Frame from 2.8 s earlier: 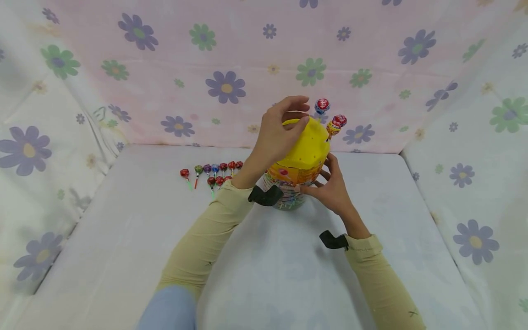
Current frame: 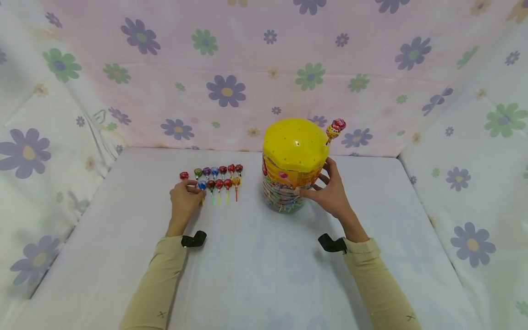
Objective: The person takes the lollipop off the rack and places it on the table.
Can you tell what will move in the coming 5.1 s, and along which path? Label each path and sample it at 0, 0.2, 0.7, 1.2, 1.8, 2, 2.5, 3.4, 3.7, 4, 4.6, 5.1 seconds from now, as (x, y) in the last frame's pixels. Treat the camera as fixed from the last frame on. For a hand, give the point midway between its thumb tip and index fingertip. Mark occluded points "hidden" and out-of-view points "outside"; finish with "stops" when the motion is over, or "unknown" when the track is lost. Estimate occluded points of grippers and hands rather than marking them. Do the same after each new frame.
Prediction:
yellow-orange wrapped lollipop: (332, 134) (332, 134) (332, 134) (332, 134) (332, 134) (335, 133) (326, 121) (190, 179) (192, 184) stops
left hand: (195, 187) (194, 179) (200, 183) (256, 147) (327, 136) (330, 134) (320, 124) (186, 178) (186, 184) (186, 185) (195, 171) (283, 141)

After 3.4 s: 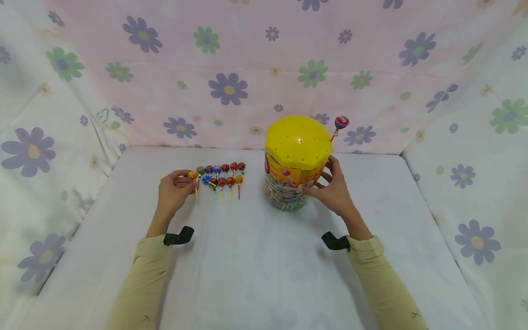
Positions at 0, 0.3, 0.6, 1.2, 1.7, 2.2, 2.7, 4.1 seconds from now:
red-purple wrapped lollipop: (341, 124) (341, 124) (341, 124) (341, 124) (341, 124) (341, 124) (349, 114) (210, 151)
left hand: (189, 176) (189, 182) (189, 183) (198, 169) (286, 139) (331, 126) (345, 116) (206, 152)

